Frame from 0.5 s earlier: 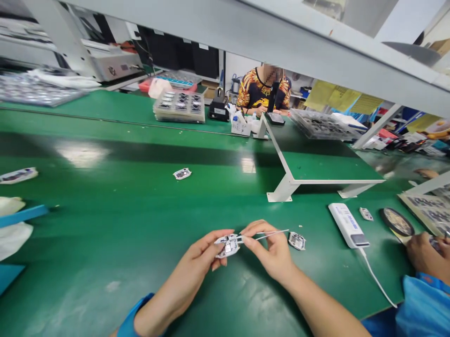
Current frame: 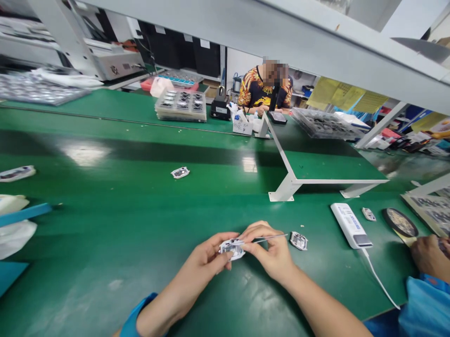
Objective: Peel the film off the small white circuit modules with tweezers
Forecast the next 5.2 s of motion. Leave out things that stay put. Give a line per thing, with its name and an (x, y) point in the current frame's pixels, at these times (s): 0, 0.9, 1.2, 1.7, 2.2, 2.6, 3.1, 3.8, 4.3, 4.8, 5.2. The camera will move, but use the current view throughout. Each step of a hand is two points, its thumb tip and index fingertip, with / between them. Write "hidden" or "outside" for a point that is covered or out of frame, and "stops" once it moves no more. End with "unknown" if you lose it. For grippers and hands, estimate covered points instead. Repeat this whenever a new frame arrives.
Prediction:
left hand: (237, 250)/(237, 237) (230, 242)/(235, 240) (230, 241)/(236, 236) (234, 241)/(238, 236) (239, 248)/(236, 237) (242, 252)/(238, 238) (241, 251)/(238, 238) (236, 242)/(235, 236) (228, 238)/(234, 236) (230, 243)/(235, 239) (234, 246)/(238, 240)
right hand: (241, 245)/(242, 245) (246, 238)/(247, 238) (247, 236)/(248, 235) (244, 242)/(245, 242) (247, 235)/(248, 234) (247, 234)/(249, 235) (248, 236)/(250, 236) (247, 239)/(246, 239) (245, 241)/(246, 241) (246, 235)/(247, 237) (246, 235)/(246, 237)

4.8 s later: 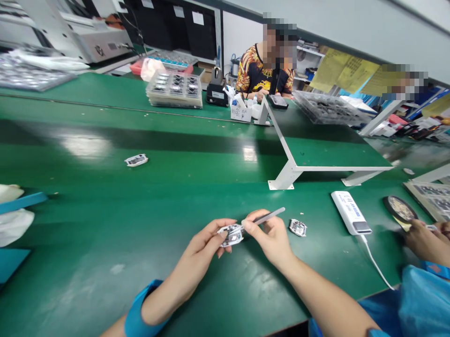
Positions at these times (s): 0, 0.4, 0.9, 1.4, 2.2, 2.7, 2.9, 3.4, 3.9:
left hand: (228, 231)/(233, 226) (232, 233)/(237, 228) (234, 238)/(238, 228) (233, 239)/(236, 227) (230, 238)/(237, 225) (230, 239)/(236, 227) (232, 236)/(236, 227) (224, 226)/(232, 224) (230, 227)/(233, 230)
right hand: (244, 223)/(245, 224) (243, 223)/(244, 224) (244, 223)/(245, 223) (244, 222)/(245, 223) (242, 230)/(244, 229) (242, 229)/(244, 228) (241, 229)/(243, 228) (244, 224)/(244, 219) (240, 231)/(241, 230)

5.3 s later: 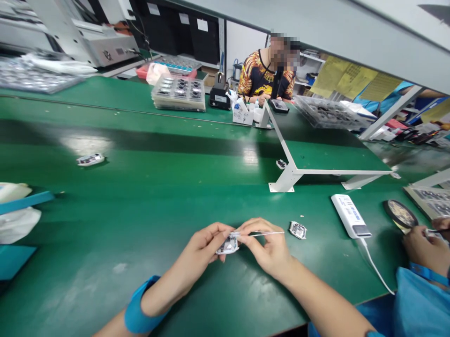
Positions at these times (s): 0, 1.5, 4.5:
small white circuit module: (228, 244) (226, 239) (178, 165)
small white circuit module: (281, 164) (281, 164) (261, 204)
left hand: (235, 231)/(235, 237) (233, 230)/(235, 232) (258, 209)/(240, 193)

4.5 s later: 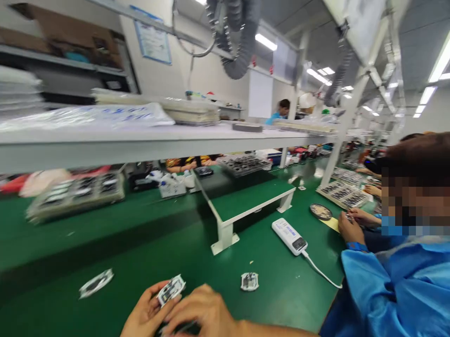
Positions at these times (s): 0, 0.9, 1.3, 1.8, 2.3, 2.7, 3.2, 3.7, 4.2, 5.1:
small white circuit module: (171, 290) outside outside outside outside outside outside outside outside outside
metal tweezers: (181, 327) (177, 329) outside (184, 317) (183, 316) (183, 317) (187, 307) (188, 308) (188, 309) (184, 319)
left hand: (183, 293)/(169, 284) outside outside outside outside outside outside outside outside outside
right hand: outside outside outside outside outside outside (160, 335)/(167, 330) (162, 330)/(167, 328) (163, 331)/(167, 329) outside

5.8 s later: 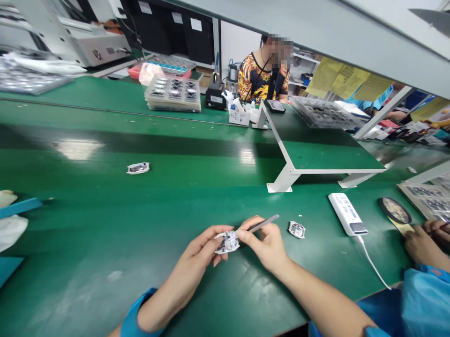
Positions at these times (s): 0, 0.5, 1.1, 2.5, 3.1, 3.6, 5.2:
small white circuit module: (227, 242) (230, 242) (229, 244) (224, 248) (216, 250) (219, 250) (226, 245)
metal tweezers: (257, 227) (258, 223) (258, 223) (258, 227) (259, 250) (258, 234) (258, 229)
left hand: (225, 235)/(231, 233) (230, 239)/(234, 234) (231, 246)/(236, 236) (226, 235)/(232, 236) (225, 232)/(226, 238) (226, 235)/(229, 239) (231, 238)/(231, 237)
right hand: (238, 232)/(240, 232) (240, 228)/(241, 229) (241, 227)/(242, 229) (239, 231)/(240, 229) (234, 252)/(234, 251) (239, 238)/(239, 238) (239, 233)/(238, 235)

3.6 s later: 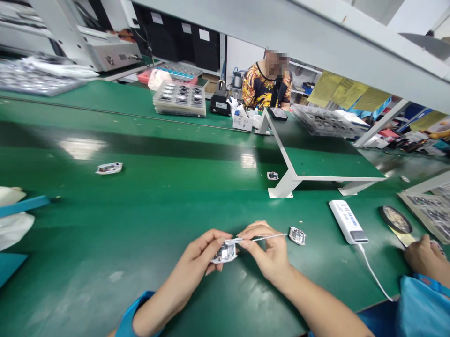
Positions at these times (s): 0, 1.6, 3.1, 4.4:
small white circuit module: (224, 252) (231, 247) (217, 173) (203, 166)
small white circuit module: (272, 175) (272, 175) (272, 175) (254, 248)
metal tweezers: (260, 238) (260, 233) (249, 260) (264, 228)
left hand: (229, 238)/(230, 243) (233, 241)/(233, 241) (218, 174)/(211, 163) (238, 239)/(236, 230)
right hand: (241, 241)/(241, 241) (241, 237)/(240, 239) (238, 271)/(235, 257) (247, 233)/(246, 231)

